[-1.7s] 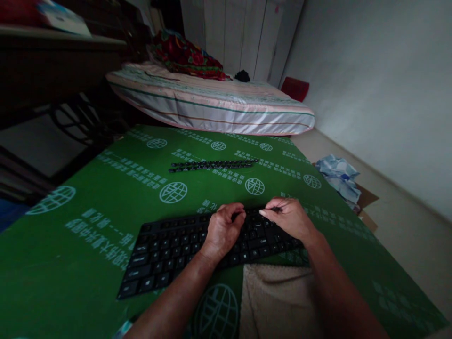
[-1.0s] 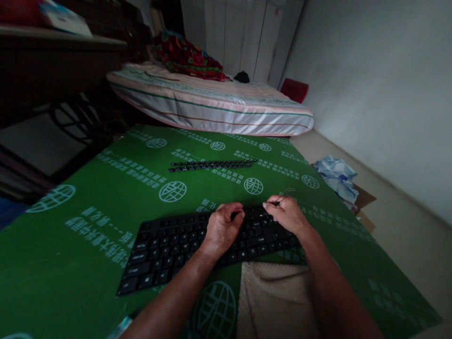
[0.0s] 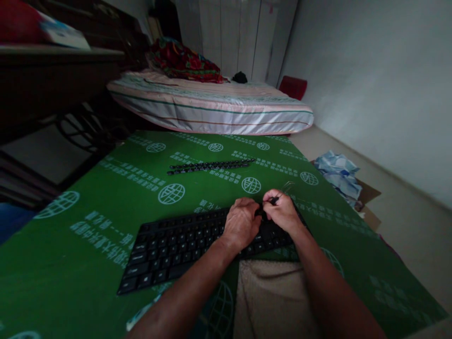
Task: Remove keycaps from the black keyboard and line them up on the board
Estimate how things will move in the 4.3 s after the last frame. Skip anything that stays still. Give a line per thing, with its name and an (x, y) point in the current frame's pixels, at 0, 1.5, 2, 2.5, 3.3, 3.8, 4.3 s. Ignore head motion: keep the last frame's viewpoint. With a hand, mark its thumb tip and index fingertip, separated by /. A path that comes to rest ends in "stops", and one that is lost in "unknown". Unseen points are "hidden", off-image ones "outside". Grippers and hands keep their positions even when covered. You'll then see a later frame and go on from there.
black keycap puller with wire loops: (273, 200) (286, 195) (279, 200) (268, 210) (262, 174) (259, 169) (256, 165)
black keycap: hidden (257, 204) (252, 204) (249, 202) (254, 175) (253, 169) (250, 164)
left hand: (257, 218)/(260, 213) (257, 209)/(259, 207) (254, 206)/(256, 204) (253, 207)/(253, 197) (252, 211)/(257, 204) (252, 214)/(257, 207) (252, 215)/(258, 208)
right hand: (264, 206)/(263, 202) (275, 190)/(270, 194) (272, 195)/(265, 192) (260, 209)/(252, 205) (256, 177)/(256, 175) (255, 172)/(254, 170) (252, 168)/(251, 166)

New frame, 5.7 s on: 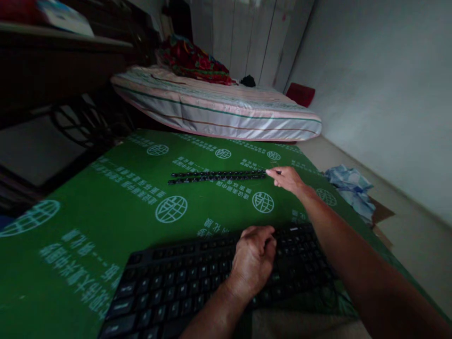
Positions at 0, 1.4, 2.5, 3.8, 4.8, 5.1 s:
black keycap puller with wire loops: (278, 173) (313, 226) (294, 233) (307, 226) stops
left hand: (271, 241)/(277, 233) (268, 231)/(270, 224) (273, 240)/(278, 231) (284, 244)/(287, 239) stops
right hand: (267, 173)/(269, 177) (296, 221)/(297, 235) (283, 233)/(282, 236) (293, 232)/(291, 230) (289, 225)/(289, 229) (289, 225)/(290, 230)

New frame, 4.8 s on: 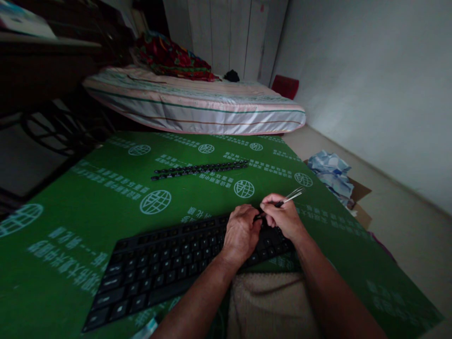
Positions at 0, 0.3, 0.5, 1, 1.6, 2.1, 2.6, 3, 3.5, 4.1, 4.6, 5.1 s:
black keycap puller with wire loops: (278, 203) (279, 204) (281, 204) (276, 204) (282, 222) (289, 242) (321, 233) (313, 225) (299, 224) (292, 232) stops
black keyboard: (203, 253) (203, 253) (203, 253) (203, 253) (203, 253) (203, 253) (203, 253) (214, 252) (203, 250) (192, 254) (193, 252) (189, 255)
left hand: (257, 221)/(261, 217) (257, 222)/(262, 217) (257, 220)/(262, 215) (254, 216)/(259, 206) (277, 288)/(288, 299) unknown

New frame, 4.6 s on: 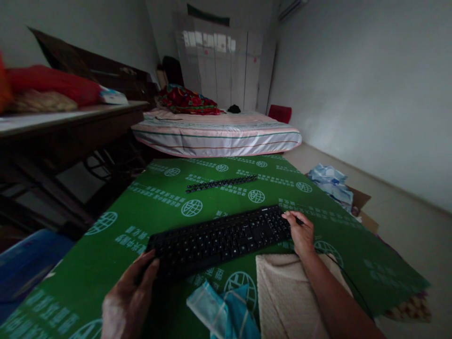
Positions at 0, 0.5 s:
left hand: (155, 264)/(152, 254) (190, 262)/(186, 254)

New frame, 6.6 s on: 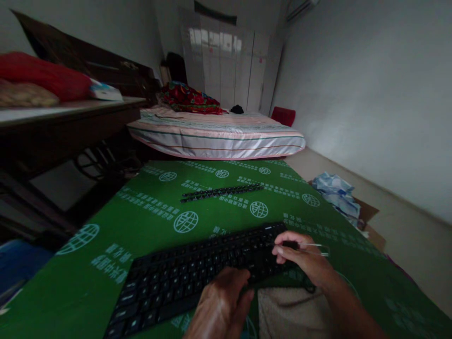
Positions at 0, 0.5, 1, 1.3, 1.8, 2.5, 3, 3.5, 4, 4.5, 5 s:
black keycap puller with wire loops: (291, 245) (294, 238) (281, 234) (282, 232) (286, 230) (273, 229) (265, 232) (267, 229) (270, 228) (272, 229) (275, 229)
left hand: (245, 293)/(254, 284) (254, 258)/(257, 252) (252, 259)/(255, 253) (253, 259)/(255, 252) (253, 260)/(256, 252) (254, 261)/(257, 252) (254, 260)/(257, 252) (254, 261)/(256, 253) (257, 258)/(258, 251) (263, 245)/(264, 238) (265, 244)/(266, 240)
right hand: (276, 248)/(276, 248) (278, 234)/(283, 248) (267, 232)/(271, 239) (269, 230)/(274, 243) (271, 226)/(277, 239) (262, 228)/(267, 237) (260, 231)/(264, 238) (259, 229)/(265, 235) (265, 229)/(263, 226) (266, 230)/(263, 228) (267, 231)/(265, 230)

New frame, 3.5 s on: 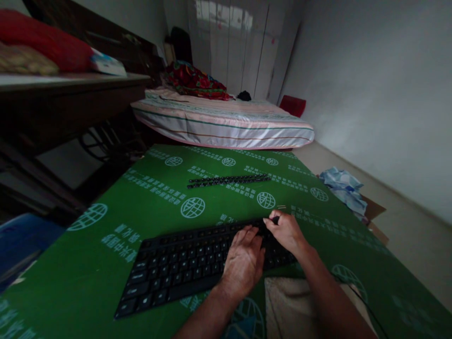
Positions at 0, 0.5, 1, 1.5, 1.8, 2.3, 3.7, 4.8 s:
black keycap puller with wire loops: (275, 219) (277, 218) (280, 220) (282, 220) (283, 221) (284, 220) (286, 218) (293, 217)
left hand: (260, 249)/(263, 241) (263, 246)/(264, 240) (269, 234)/(271, 228) (272, 233)/(272, 230) (273, 232)/(273, 228) (273, 233)/(273, 229) (274, 235)/(273, 227) (276, 234)/(275, 224)
right hand: (266, 219)/(272, 225) (272, 219)/(270, 216) (273, 220)/(270, 218) (274, 221)/(272, 220) (274, 221)/(272, 219) (275, 221)/(273, 220) (277, 221)/(275, 220) (283, 219)/(281, 216)

